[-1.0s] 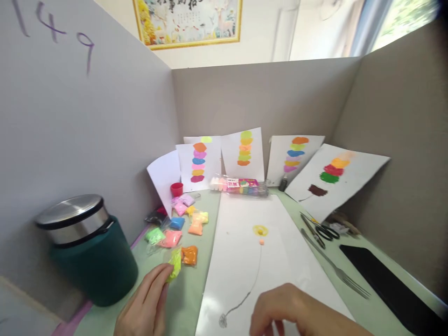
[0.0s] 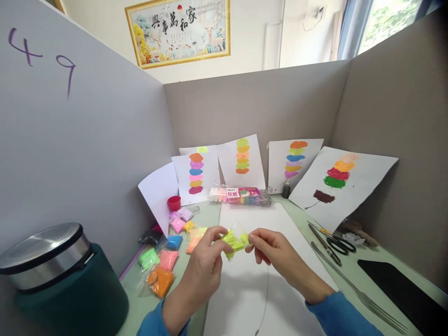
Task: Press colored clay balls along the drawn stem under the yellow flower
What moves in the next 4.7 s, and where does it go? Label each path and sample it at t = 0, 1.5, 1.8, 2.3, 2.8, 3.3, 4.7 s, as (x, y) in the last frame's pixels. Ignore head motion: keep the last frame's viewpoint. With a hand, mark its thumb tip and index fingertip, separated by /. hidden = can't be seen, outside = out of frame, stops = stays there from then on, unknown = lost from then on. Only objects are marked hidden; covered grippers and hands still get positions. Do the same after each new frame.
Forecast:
bag of lime-green clay: (234, 243) (236, 264) (239, 259) (234, 258) (229, 260) (233, 262) (237, 275)
left hand: (214, 253)/(232, 253) (237, 252)/(236, 268) (236, 261)/(230, 273) (232, 261)/(238, 248) (234, 262)/(232, 243) (221, 270)/(232, 244) (223, 281)/(239, 251)
right hand: (248, 234)/(248, 247) (239, 255)/(240, 267) (246, 253)/(248, 262) (242, 254)/(241, 263) (244, 257)/(241, 260) (242, 262)/(239, 263) (250, 281)/(246, 279)

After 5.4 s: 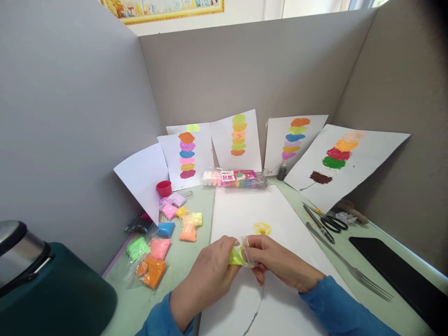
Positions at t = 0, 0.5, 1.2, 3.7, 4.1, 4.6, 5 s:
bag of lime-green clay: (238, 256) (239, 255) (235, 256) hidden (230, 245) stops
left hand: (235, 259)/(239, 259) (233, 262)/(243, 256) (238, 266)/(240, 247) (255, 244)/(249, 226) (236, 249)/(240, 230) stops
right hand: (246, 257)/(248, 262) (245, 251)/(250, 254) (247, 255)/(236, 259) (245, 245)/(239, 250) (242, 245)/(237, 254) (241, 251)/(235, 253) (239, 254)/(237, 263)

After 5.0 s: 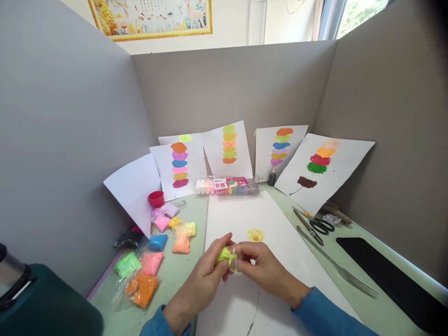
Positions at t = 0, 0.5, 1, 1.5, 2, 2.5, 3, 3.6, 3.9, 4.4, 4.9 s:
bag of lime-green clay: (226, 256) (225, 254) (223, 252) (221, 251) (220, 248) (219, 248) (217, 247) (216, 248) (218, 248) (220, 251) (220, 253)
small lime-green clay ball: hidden hidden hidden (240, 240) (246, 231) (251, 228) (247, 232) (243, 236) (242, 236) (241, 242) (240, 247)
left hand: (229, 257)/(233, 235) (226, 253)/(233, 238) (227, 246)/(231, 238) (226, 252)/(225, 234) (227, 251)/(226, 235) (225, 250)/(223, 236) (224, 248)/(222, 235) (224, 249)/(221, 237) (225, 250)/(222, 238) (228, 253)/(223, 240) (228, 256)/(225, 243)
right hand: (232, 262)/(230, 273) (234, 257)/(228, 257) (236, 247)/(231, 249) (240, 240)/(234, 242) (247, 230)/(238, 232) (249, 231)/(239, 220) (244, 233)/(238, 234) (242, 238)/(238, 235) (242, 236)/(238, 235) (240, 244)/(236, 246) (240, 248)/(235, 250)

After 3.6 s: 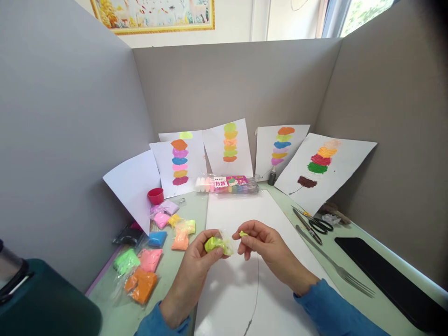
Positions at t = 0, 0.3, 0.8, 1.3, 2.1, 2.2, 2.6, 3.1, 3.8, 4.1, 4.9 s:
bag of lime-green clay: (216, 245) (218, 246) (220, 249) (220, 251) (216, 247) (216, 247) (217, 249) (220, 250) (223, 251) (224, 252) (220, 249)
small lime-green clay ball: (243, 234) (242, 234) (241, 240) (240, 245) (245, 234) (245, 235) (244, 236) (243, 240) (249, 242) (250, 242) hidden
left hand: (224, 247)/(221, 234) (225, 248)/(222, 235) (228, 251)/(223, 238) (228, 254)/(225, 241) (225, 247)/(220, 237) (225, 248)/(221, 237) (226, 249)/(222, 238) (229, 252)/(225, 240) (230, 255)/(226, 242) (231, 255)/(226, 241) (225, 252)/(221, 239)
right hand: (242, 236)/(239, 233) (242, 235)/(239, 233) (240, 242)/(236, 244) (240, 246)/(235, 248) (242, 235)/(239, 234) (241, 236)/(239, 237) (245, 239)/(242, 236) (240, 242)/(243, 242) (241, 244)/(244, 246) (242, 244)/(245, 247) (241, 242)/(238, 253)

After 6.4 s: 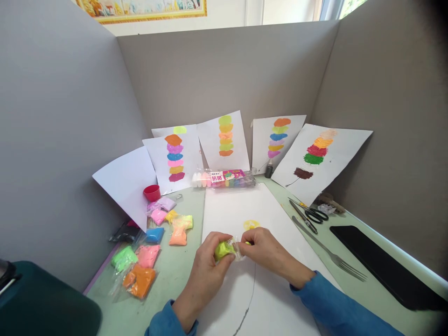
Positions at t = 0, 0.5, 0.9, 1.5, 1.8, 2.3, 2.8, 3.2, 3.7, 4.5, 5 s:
bag of lime-green clay: (225, 250) (219, 250) (213, 241) (216, 242) (224, 246) (224, 260) (222, 256) (226, 257) (177, 236) (165, 251) (165, 251)
small lime-green clay ball: (248, 244) (243, 248) (245, 242) (247, 242) (252, 240) (247, 243) (247, 243) (245, 249) (239, 245) (229, 239) (223, 243)
left hand: (230, 255)/(234, 241) (228, 250)/(226, 248) (220, 238)/(217, 235) (226, 244)/(222, 236) (234, 251)/(232, 244) (226, 241)/(223, 245) (225, 240)/(224, 246) (223, 244)/(225, 252) (171, 226)/(177, 223) (229, 245)/(237, 241) (222, 239)/(233, 240)
right hand: (239, 245)/(247, 255) (234, 244)/(238, 254) (231, 243)/(230, 238) (230, 238)/(230, 242) (236, 234)/(238, 242) (231, 239)/(233, 246) (230, 240)/(230, 244) (232, 242)/(232, 249) (232, 231)/(235, 241) (230, 239)/(228, 238) (230, 242)/(224, 242)

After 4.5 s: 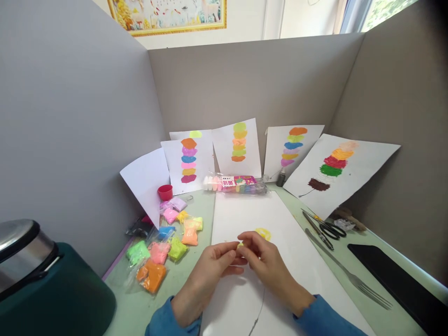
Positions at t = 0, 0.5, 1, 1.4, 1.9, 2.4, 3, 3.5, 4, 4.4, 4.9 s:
small lime-green clay ball: (241, 245) (235, 247) (234, 248) (228, 242) hidden hidden (235, 249) (271, 261) (265, 261) (264, 262) (263, 264)
left hand: (241, 250)/(249, 247) (235, 244)/(245, 246) (236, 245)/(241, 242) (223, 234)/(231, 235) (214, 228)/(233, 234) (208, 226)/(230, 231) (214, 227)/(238, 235) (228, 237)/(242, 251) stops
right hand: (242, 245)/(239, 243) (242, 247)/(236, 246) (242, 248)/(237, 242) (229, 262)/(223, 239) (220, 288)/(218, 245) (222, 288)/(214, 251) (242, 246)/(235, 245) (275, 260)/(272, 259) (271, 261)/(264, 259) (271, 263)/(264, 260) (280, 262)/(276, 262)

